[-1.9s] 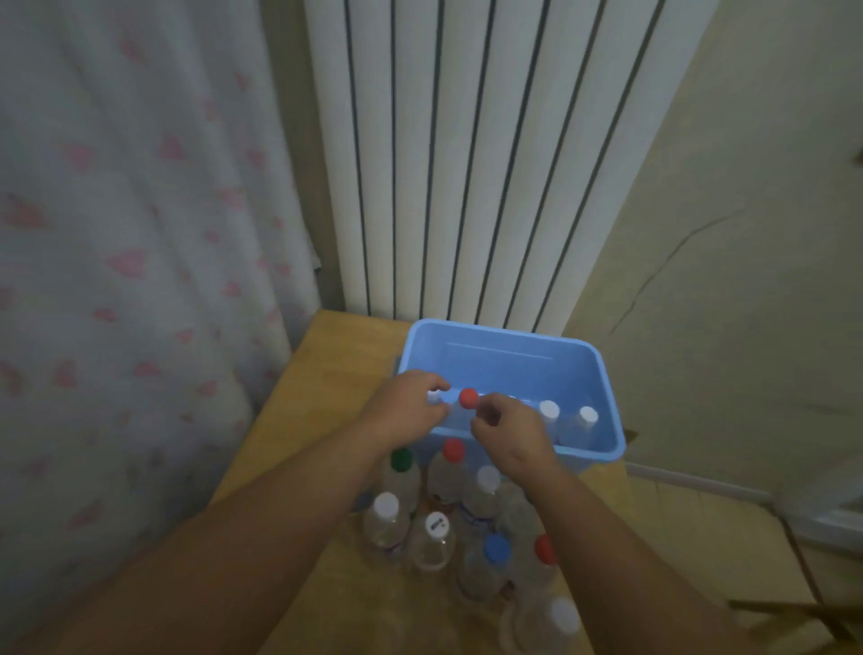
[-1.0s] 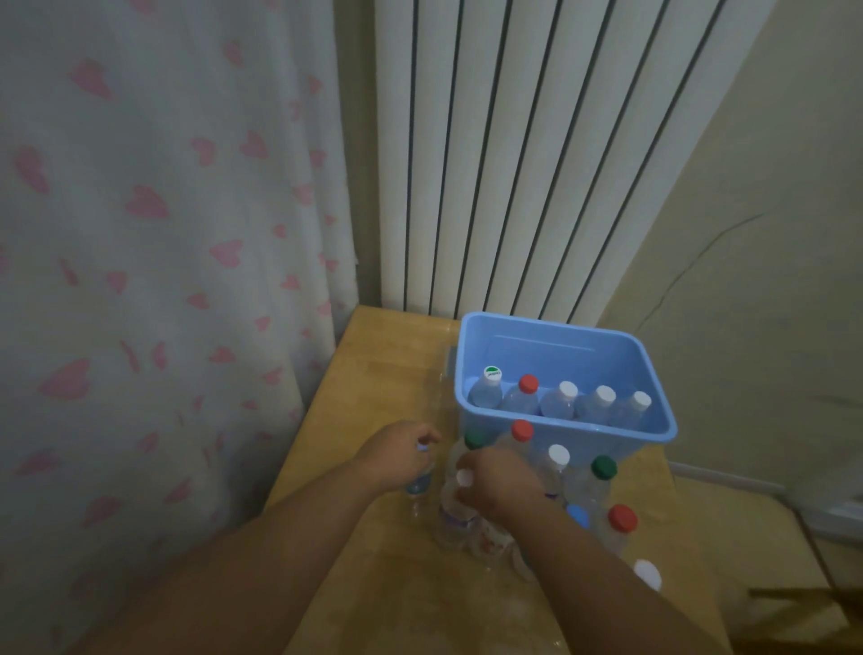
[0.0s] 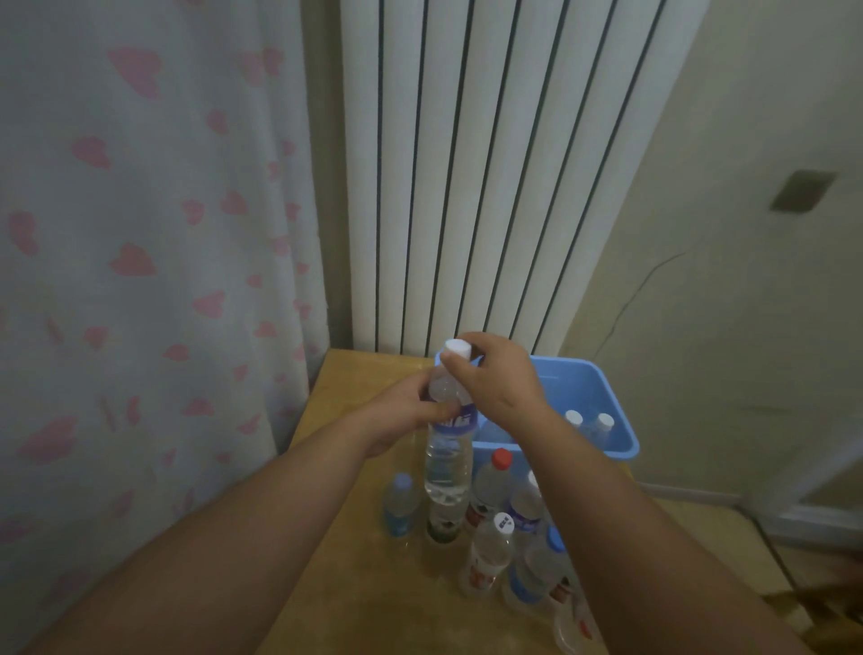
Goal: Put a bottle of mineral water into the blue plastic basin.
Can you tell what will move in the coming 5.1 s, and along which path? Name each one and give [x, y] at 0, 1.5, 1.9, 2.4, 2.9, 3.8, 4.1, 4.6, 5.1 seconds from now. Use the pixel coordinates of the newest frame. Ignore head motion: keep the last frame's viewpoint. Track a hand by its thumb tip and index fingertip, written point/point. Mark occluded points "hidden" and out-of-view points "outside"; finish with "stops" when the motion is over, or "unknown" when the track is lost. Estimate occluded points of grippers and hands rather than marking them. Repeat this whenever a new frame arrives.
white-capped bottle with purple label: [450, 421] [464, 382] [461, 394] stops
bottle with printed white cap and red lettering: [488, 554] [488, 554] [488, 554] [488, 554] [488, 554] [488, 554] [488, 554] [491, 544] [496, 458]
left hand: [463, 408]/[466, 376] [473, 394]/[463, 362] [469, 402]/[464, 376] [453, 399]/[460, 373] [444, 394]/[451, 363] [455, 477]/[467, 443] [473, 485]/[486, 460] [470, 522]/[484, 486] [526, 448]/[499, 397]
right hand: [446, 348]/[451, 347] [467, 363]/[468, 362] [462, 379]/[463, 377] [467, 374]/[471, 369] [476, 383]/[476, 372] [489, 475]/[485, 474] [503, 495]/[506, 493] [503, 511]/[500, 496] [510, 380]/[510, 368]

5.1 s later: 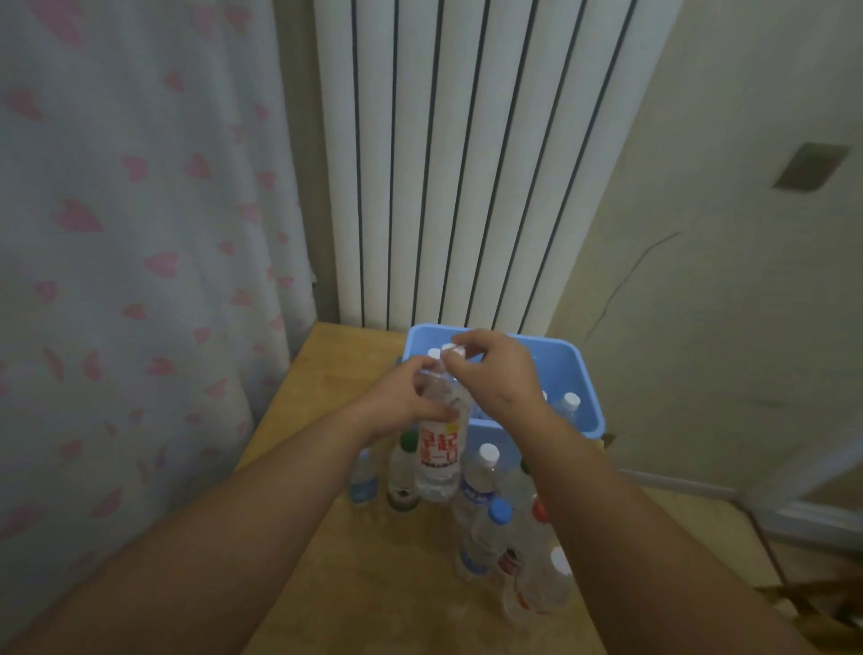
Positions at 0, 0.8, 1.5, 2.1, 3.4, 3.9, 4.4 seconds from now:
bottle with printed white cap and red lettering: [442, 428] [466, 322] [467, 350] [461, 382] [463, 370] stops
left hand: [460, 417]/[445, 367] [485, 308]/[471, 261] [482, 340]/[477, 318] [466, 380]/[464, 359] [446, 359]/[445, 334] [436, 391]/[443, 365] [465, 446]/[473, 418]
right hand: [445, 348]/[451, 337] [471, 262]/[476, 242] [472, 317]/[471, 303] [461, 357]/[465, 351] [466, 351]/[466, 338] [461, 383]/[460, 377] [493, 439]/[490, 428]

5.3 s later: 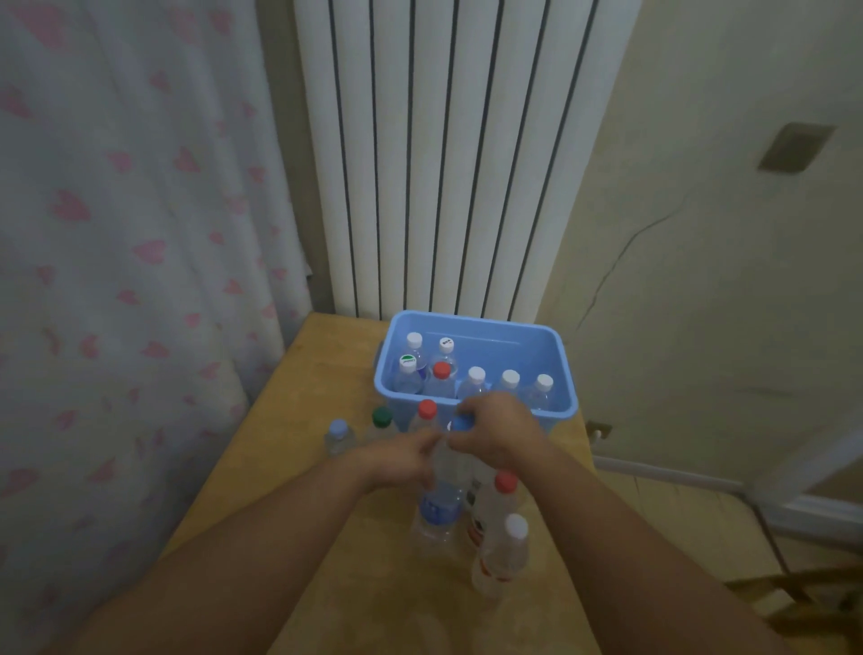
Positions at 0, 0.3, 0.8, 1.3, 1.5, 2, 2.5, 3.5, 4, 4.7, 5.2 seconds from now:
blue-capped bottle with blue label: [445, 483] [445, 408] [422, 356] [451, 301] [478, 298] [483, 332] [478, 358] stops
left hand: [434, 482]/[456, 443] [460, 398]/[456, 366] [434, 340]/[432, 313] [468, 303]/[457, 267] [499, 298]/[486, 264] [497, 336]/[486, 315] [479, 365]/[473, 351] [457, 354]/[465, 339] [445, 353]/[450, 327] [453, 426]/[462, 388] [485, 516]/[498, 495]
right hand: [449, 435]/[453, 414] [452, 330]/[465, 312] [425, 275]/[440, 256] [456, 250]/[462, 228] [488, 252]/[492, 233] [482, 303]/[488, 290] [476, 342]/[477, 331] [484, 347]/[483, 335] [469, 346]/[471, 334] [480, 404]/[483, 388] [510, 507]/[509, 494]

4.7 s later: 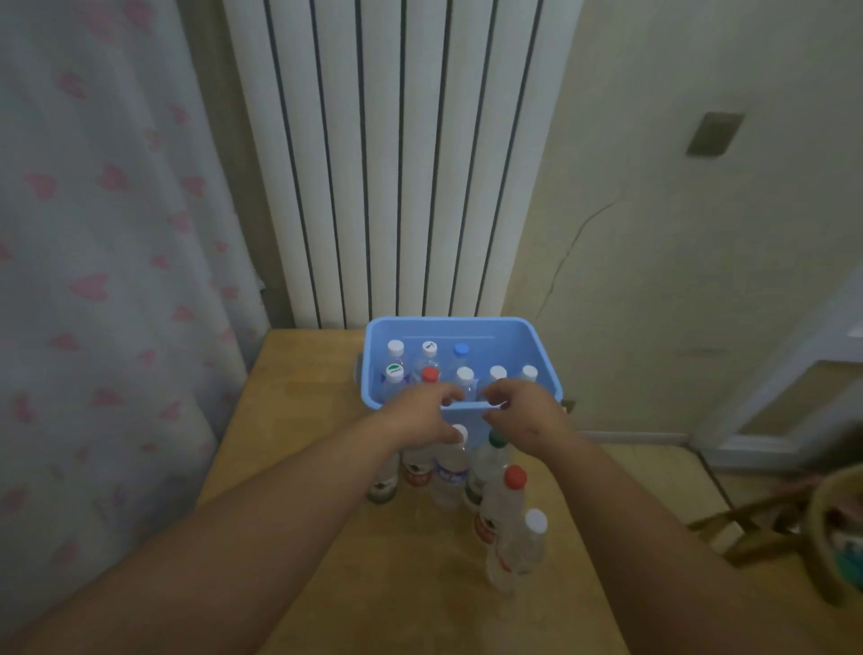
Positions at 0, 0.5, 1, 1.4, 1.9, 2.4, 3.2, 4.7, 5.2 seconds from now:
white-capped bottle with red and white label: [516, 551] [516, 551] [523, 552] [514, 480] [487, 404] [435, 323] [457, 313] [492, 355] [488, 361]
left hand: [464, 433]/[464, 392] [505, 516]/[512, 493] [505, 554]/[503, 507] [540, 474]/[507, 428] [495, 353]/[486, 355] [430, 297]/[442, 291] [462, 277]/[466, 282] [491, 370]/[484, 352] [480, 371]/[476, 356]
right hand: [487, 406]/[485, 390] [530, 503]/[525, 490] [530, 533]/[521, 505] [523, 424]/[520, 406] [481, 311]/[482, 294] [450, 246]/[442, 228] [465, 238]/[458, 231] [493, 343]/[488, 336] [488, 351]/[484, 343]

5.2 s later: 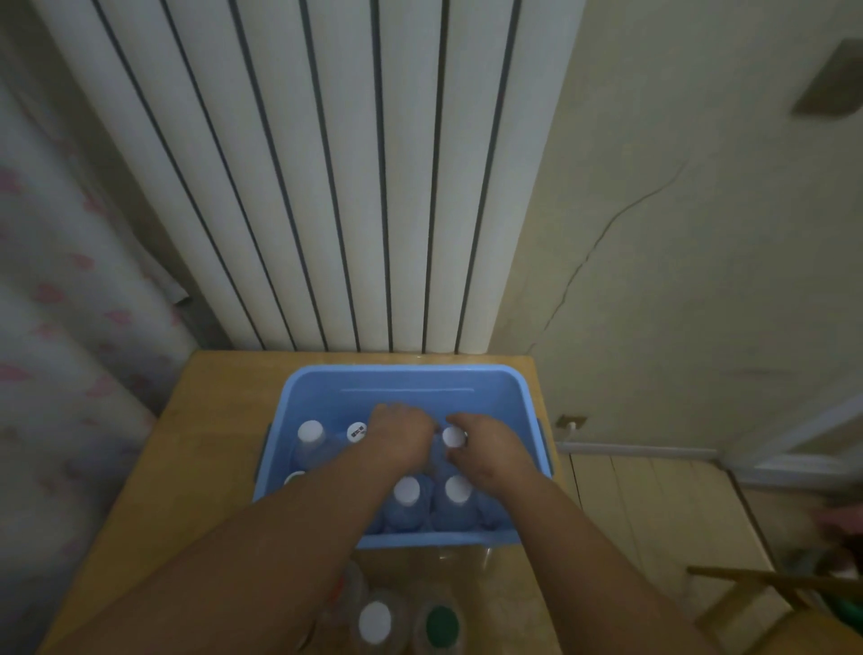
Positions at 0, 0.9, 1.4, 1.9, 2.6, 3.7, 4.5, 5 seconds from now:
red-capped bottle with red label: outside outside outside outside outside [362, 609] [497, 429] [510, 412]
left hand: [438, 467]/[439, 433] [408, 469]/[408, 434] [388, 558]/[390, 512] outside/[394, 626] outside/[397, 642] outside/[345, 599] [538, 472]/[510, 390] [541, 439]/[527, 377]
right hand: [448, 448]/[446, 425] [435, 477]/[436, 444] [422, 560]/[425, 527] outside outside [282, 640]/[340, 519] [510, 411]/[528, 336] [530, 397]/[534, 353]

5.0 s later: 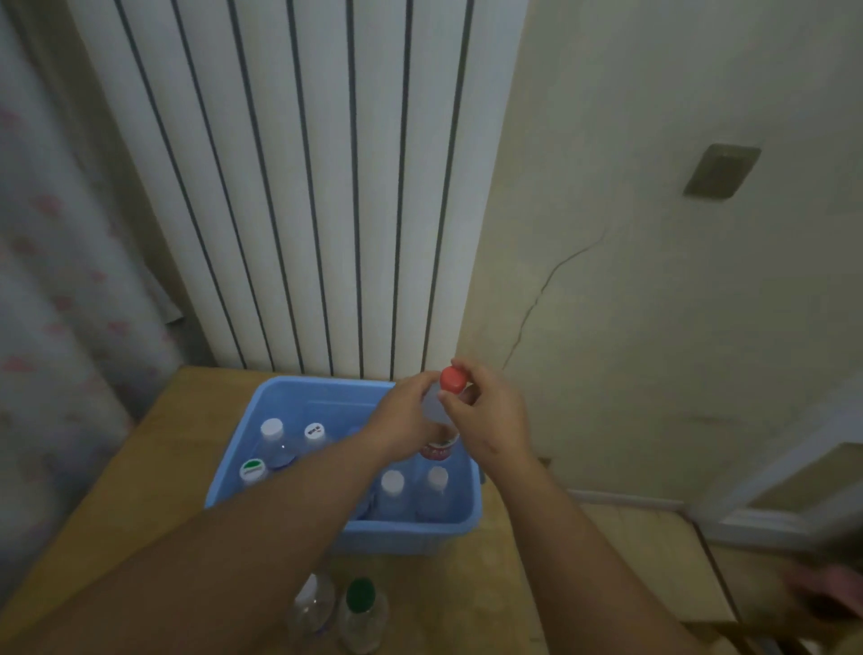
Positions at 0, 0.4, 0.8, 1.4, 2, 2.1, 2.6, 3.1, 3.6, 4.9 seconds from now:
red-capped bottle with red label: [444, 417] [444, 437] [435, 454] [438, 454] [446, 441] [446, 441] [446, 441] hidden hidden hidden
green-capped bottle with green label: [361, 616] [361, 616] [361, 616] [361, 616] [361, 616] [361, 616] [361, 614] [320, 617] [222, 641] [290, 364]
left hand: [457, 433]/[452, 383] [457, 448]/[453, 416] [436, 463]/[426, 444] [429, 452]/[432, 436] [367, 450]/[370, 434] [355, 464]/[359, 445] [318, 537]/[340, 523] outside/[319, 572] outside/[208, 587] [295, 369]/[294, 319]
right hand: [443, 391]/[450, 358] [443, 413]/[448, 390] [432, 440]/[432, 429] [438, 438]/[444, 419] [400, 450]/[396, 441] [389, 465]/[384, 456] [348, 620]/[350, 606] [255, 595]/[275, 563] [105, 599]/[176, 576] [250, 331]/[276, 304]

